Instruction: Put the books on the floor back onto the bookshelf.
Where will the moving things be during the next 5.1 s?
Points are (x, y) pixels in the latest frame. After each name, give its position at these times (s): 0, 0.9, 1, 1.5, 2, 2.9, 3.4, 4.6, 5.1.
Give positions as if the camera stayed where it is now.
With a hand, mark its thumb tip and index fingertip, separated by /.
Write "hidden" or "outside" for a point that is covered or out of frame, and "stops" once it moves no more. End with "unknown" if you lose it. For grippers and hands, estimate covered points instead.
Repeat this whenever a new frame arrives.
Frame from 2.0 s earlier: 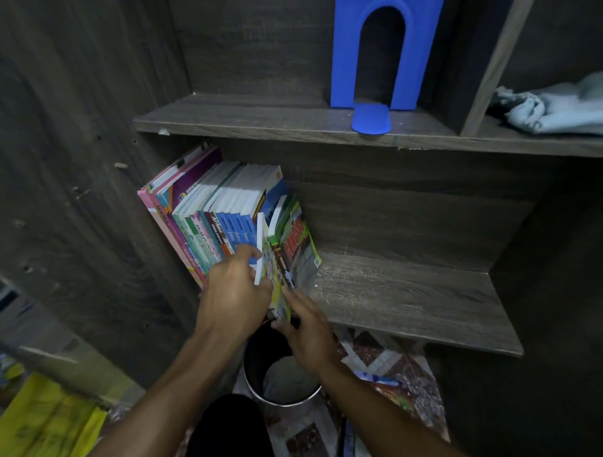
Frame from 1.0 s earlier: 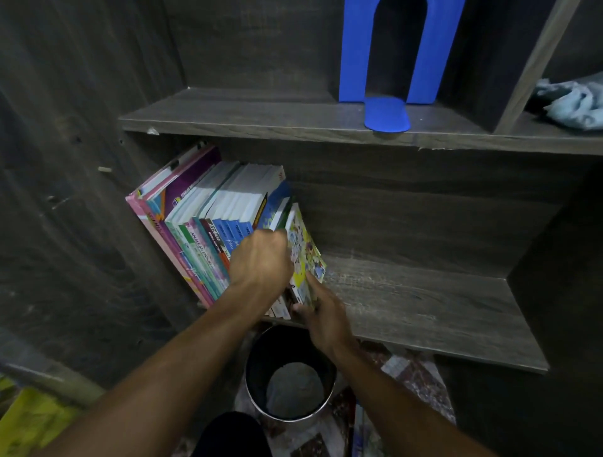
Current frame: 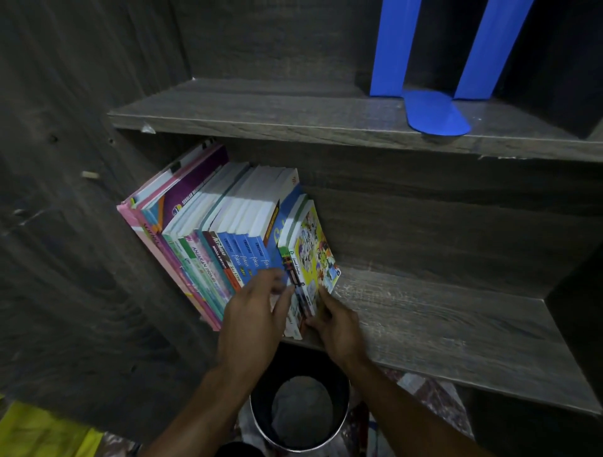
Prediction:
thin yellow cartoon book: (312, 254) (310, 257) (310, 257) (351, 308) stops
blue Bahasa Melayu PT3 book: (420, 445) (420, 445) (420, 445) (420, 445) (420, 445) (420, 445) (399, 406) (406, 410) outside
left hand: (287, 287)/(284, 277) (288, 291)/(278, 303) (286, 294)/(277, 304) (288, 339)/(286, 306) (345, 392)/(343, 355) outside/(402, 447) outside/(376, 442) outside outside
right hand: (312, 306)/(314, 296) (306, 303)/(308, 288) (307, 305)/(307, 288) (317, 330)/(320, 282) (383, 401)/(382, 355) outside outside outside outside

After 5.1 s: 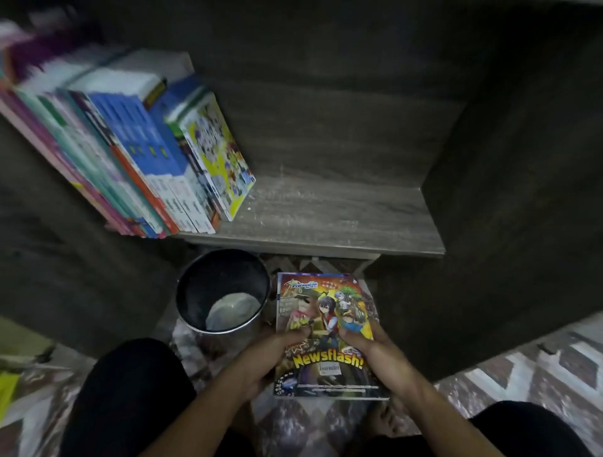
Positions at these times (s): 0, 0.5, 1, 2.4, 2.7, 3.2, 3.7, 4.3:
Newsflash! comic book: (326, 336) (348, 240) (348, 230) (291, 165) (240, 144) (228, 152) (229, 161) (229, 149)
blue Bahasa Melayu PT3 book: (311, 275) (344, 170) (347, 176) (350, 229) stops
left hand: (315, 334)/(317, 337) (337, 235)/(331, 239) (337, 226)/(310, 241) (271, 139)/(280, 144) (229, 126)/(236, 136) (224, 159)/(221, 162) (225, 175)/(210, 185) (215, 167)/(199, 172)
right hand: (342, 324)/(348, 308) (362, 237)/(368, 227) (358, 226)/(360, 221) (371, 234)/(379, 214) (373, 233)/(380, 217) (373, 233)/(377, 218) (374, 235)/(379, 219) (375, 235)/(383, 219)

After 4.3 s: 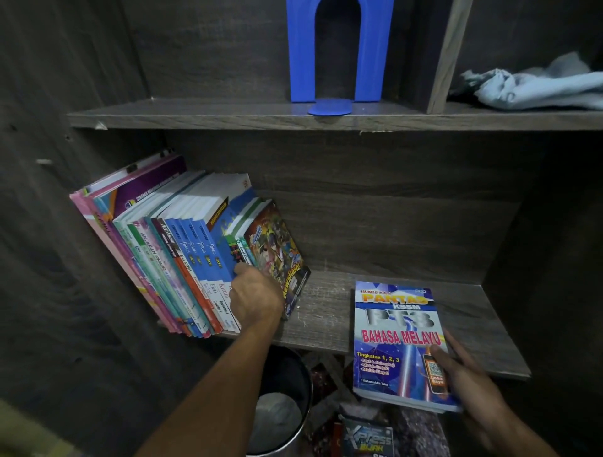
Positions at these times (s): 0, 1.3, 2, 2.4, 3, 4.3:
Newsflash! comic book: (276, 253) (276, 257) (280, 257) (254, 257) stops
blue Bahasa Melayu PT3 book: (400, 343) (399, 342) (403, 342) (412, 343) (422, 334) (283, 255)
thick purple Terima Kasih, Luka novel: (400, 404) (402, 405) (401, 404) (399, 403) (420, 374) (398, 347)
left hand: (262, 270)/(247, 275) (256, 266)/(244, 240) (248, 251)/(254, 227) (378, 331)/(348, 329) (370, 327)/(378, 324) (288, 292)/(282, 300)
right hand: (435, 349)/(441, 326) (434, 349)/(439, 327) (432, 351)/(431, 328) (430, 351)/(432, 330) (443, 354)/(429, 336) (429, 369)/(420, 335)

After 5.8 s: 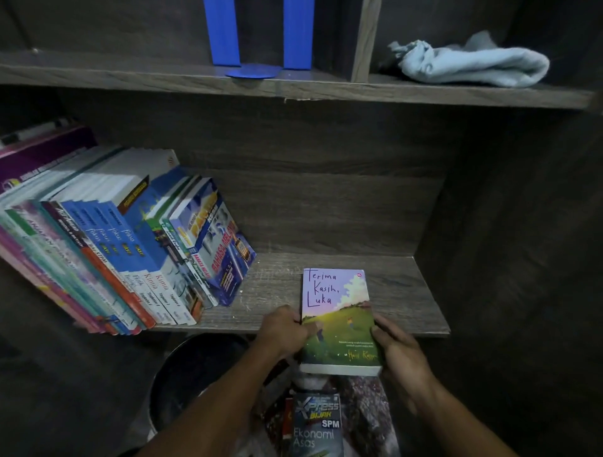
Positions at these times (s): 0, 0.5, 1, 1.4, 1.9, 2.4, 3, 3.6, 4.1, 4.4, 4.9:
thin yellow cartoon book: hidden hidden hidden hidden hidden hidden (148, 264) (190, 235) (214, 248) (210, 242) (202, 238)
thick purple Terima Kasih, Luka novel: (338, 320) (329, 306) (232, 231) (220, 244) (216, 236) (218, 237) (221, 243) (232, 239) (233, 236) (223, 237) (222, 236)
left hand: (321, 322)/(308, 330) (307, 270)/(301, 257) (233, 218)/(210, 195) (183, 229)/(153, 195) (187, 262)/(160, 205) (177, 236)/(159, 242) (90, 243)/(82, 236) (146, 206)/(134, 213) (192, 236)/(178, 226) (197, 227)/(175, 222) (164, 233)/(166, 203)
right hand: (371, 330)/(362, 314) (363, 324)/(354, 300) (227, 287)/(246, 232) (224, 291)/(240, 246) (197, 274)/(235, 235) (203, 280)/(238, 236) (227, 275)/(239, 244) (244, 266)/(250, 263) (241, 273)/(248, 243) (208, 303)/(243, 245) (214, 298)/(243, 250)

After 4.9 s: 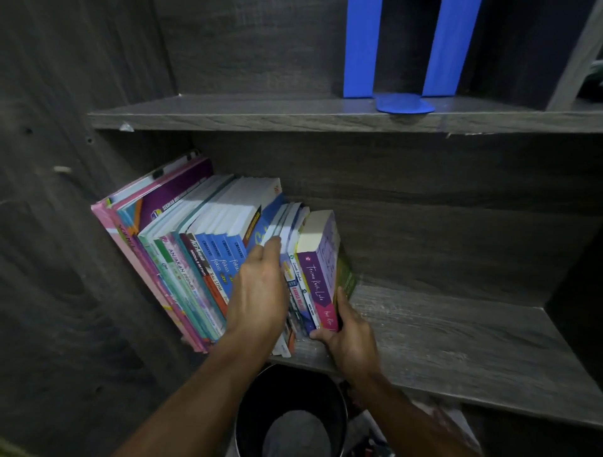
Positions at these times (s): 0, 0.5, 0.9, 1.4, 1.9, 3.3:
thick purple Terima Kasih, Luka novel: (322, 268) (320, 260) (320, 260) (320, 259) (321, 258) (317, 313)
left hand: (277, 266)/(279, 236) (275, 268)/(260, 234) (274, 275)/(260, 238) (290, 289)/(270, 247) (281, 299)/(259, 308) outside/(366, 417)
right hand: (309, 332)/(338, 283) (301, 310)/(333, 258) (298, 304)/(332, 248) (296, 302)/(330, 253) (293, 305)/(330, 252) outside/(414, 408)

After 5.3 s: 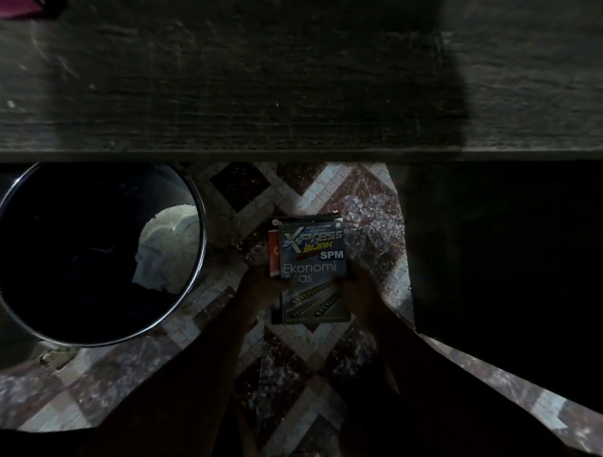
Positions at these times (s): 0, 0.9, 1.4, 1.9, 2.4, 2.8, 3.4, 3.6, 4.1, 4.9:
gray Ekonomi Asas SPM book: (314, 271) (324, 277) (338, 308) hidden hidden outside (529, 40) (529, 46) (505, 73) hidden
red and black Cerita Hantu book: (274, 264) (275, 262) (264, 286) hidden hidden hidden hidden hidden hidden (443, 73)
left hand: (297, 284)/(291, 272) (309, 284)/(308, 262) (311, 311)/(310, 283) outside unknown
right hand: (329, 274)/(327, 263) (345, 278)/(342, 273) (369, 310)/(372, 266) unknown

